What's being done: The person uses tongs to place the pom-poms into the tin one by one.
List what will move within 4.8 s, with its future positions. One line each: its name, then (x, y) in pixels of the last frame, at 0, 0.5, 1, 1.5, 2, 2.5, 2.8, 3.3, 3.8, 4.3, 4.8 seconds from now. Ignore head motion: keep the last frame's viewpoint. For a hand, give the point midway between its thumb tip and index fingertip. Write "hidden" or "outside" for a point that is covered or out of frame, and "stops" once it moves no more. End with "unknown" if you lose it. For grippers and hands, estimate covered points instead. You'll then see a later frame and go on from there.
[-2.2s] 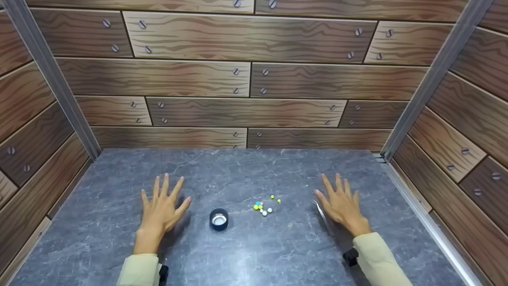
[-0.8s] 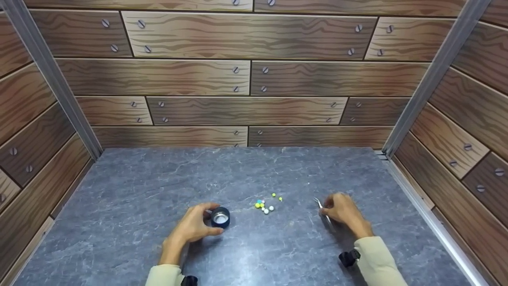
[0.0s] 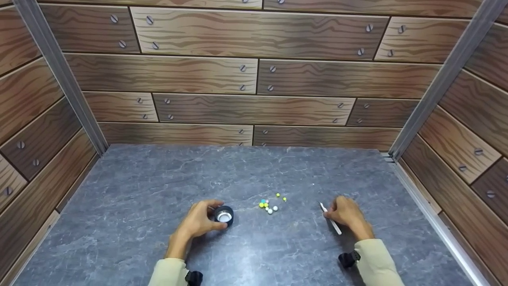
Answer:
metal tweezers: (330, 218) (325, 208) (308, 199) (293, 194) (292, 197) (292, 202) (295, 204) (293, 206) (290, 206) (289, 204) (284, 202)
right hand: (334, 217) (328, 208) (314, 203) (303, 199) (297, 200) (298, 204) (302, 206) (299, 207) (296, 208) (296, 206) (291, 203)

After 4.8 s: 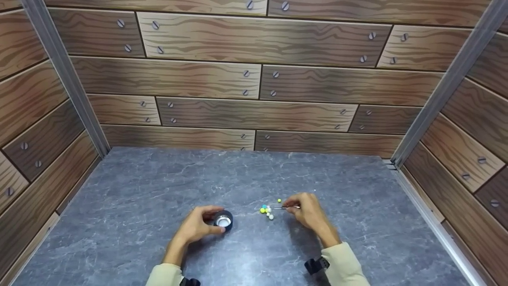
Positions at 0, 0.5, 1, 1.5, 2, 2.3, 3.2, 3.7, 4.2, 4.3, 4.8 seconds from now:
metal tweezers: (285, 207) (267, 207) (251, 208) (243, 212) (249, 211) (259, 207) (284, 211) (287, 214) (287, 213) (287, 212) (284, 210)
large white pom-pom: (269, 210) (252, 210) (236, 212) (228, 217) (222, 218) stops
right hand: (292, 209) (276, 209) (260, 210) (252, 213) (258, 213) (267, 208) (291, 212) (293, 216) (294, 215) (294, 214) (293, 211)

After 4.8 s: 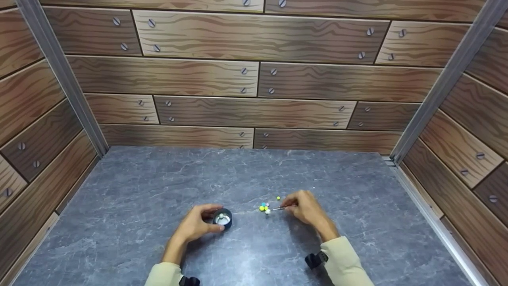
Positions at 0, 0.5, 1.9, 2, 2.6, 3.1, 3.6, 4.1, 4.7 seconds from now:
metal tweezers: (283, 207) (276, 206) (245, 209) (244, 209) (245, 212) (253, 208) (265, 208) (283, 201) (296, 201)
large white pom-pom: (268, 211) (261, 209) (230, 214) (229, 215) (225, 217) stops
right hand: (292, 209) (283, 207) (254, 210) (253, 211) (253, 213) (260, 210) (270, 210) (286, 204) (299, 203)

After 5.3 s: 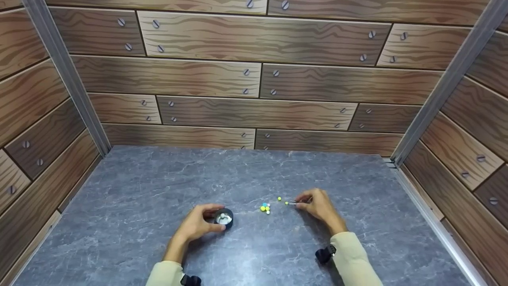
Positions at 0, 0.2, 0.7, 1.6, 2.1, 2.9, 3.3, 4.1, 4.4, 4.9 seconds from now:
metal tweezers: (299, 203) (300, 203) (302, 205) (305, 203) (304, 203) (303, 203) (292, 201) (269, 203) (262, 204) (251, 209)
small yellow pom-pom: (287, 203) (287, 203) (287, 203) (287, 203) (287, 203) (288, 203) (278, 201) (254, 204) (247, 206) (236, 210)
right hand: (303, 205) (303, 205) (306, 206) (308, 206) (308, 206) (306, 205) (296, 204) (273, 206) (266, 208) (254, 210)

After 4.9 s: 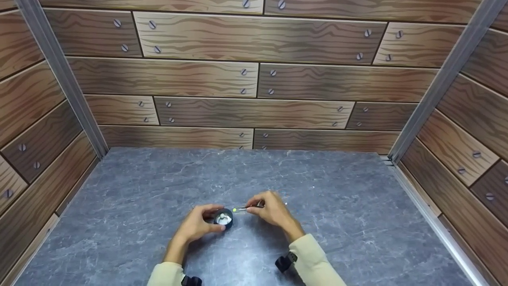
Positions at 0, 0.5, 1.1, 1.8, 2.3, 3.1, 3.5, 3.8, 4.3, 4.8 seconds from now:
metal tweezers: (250, 208) (242, 211) (244, 210) (265, 201) (276, 205) (281, 210) (282, 210) (282, 211) (279, 207) (272, 206)
small yellow pom-pom: (235, 210) (227, 214) (218, 218) stops
small white pom-pom: (267, 212) (267, 212) (267, 212) (267, 212) (267, 212) (267, 212) (267, 212) (268, 213) (265, 209) (258, 208)
right hand: (254, 210) (247, 214) (248, 212) (269, 204) (279, 207) (285, 212) (285, 213) (285, 213) (282, 211) (275, 209)

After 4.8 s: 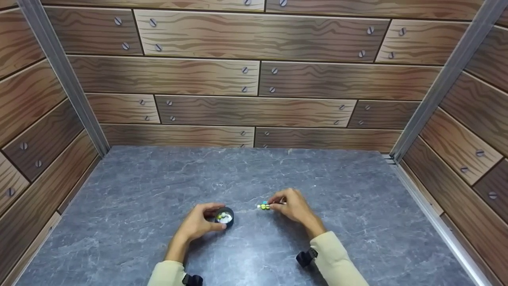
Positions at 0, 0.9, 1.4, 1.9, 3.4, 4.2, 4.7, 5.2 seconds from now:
metal tweezers: (273, 204) (259, 205) (248, 209) (243, 210) (264, 204) (281, 201) stops
small white pom-pom: (259, 207) (244, 208) (235, 211) (228, 215) hidden hidden hidden hidden
right hand: (276, 207) (263, 208) (253, 211) (247, 213) (267, 206) (285, 203) stops

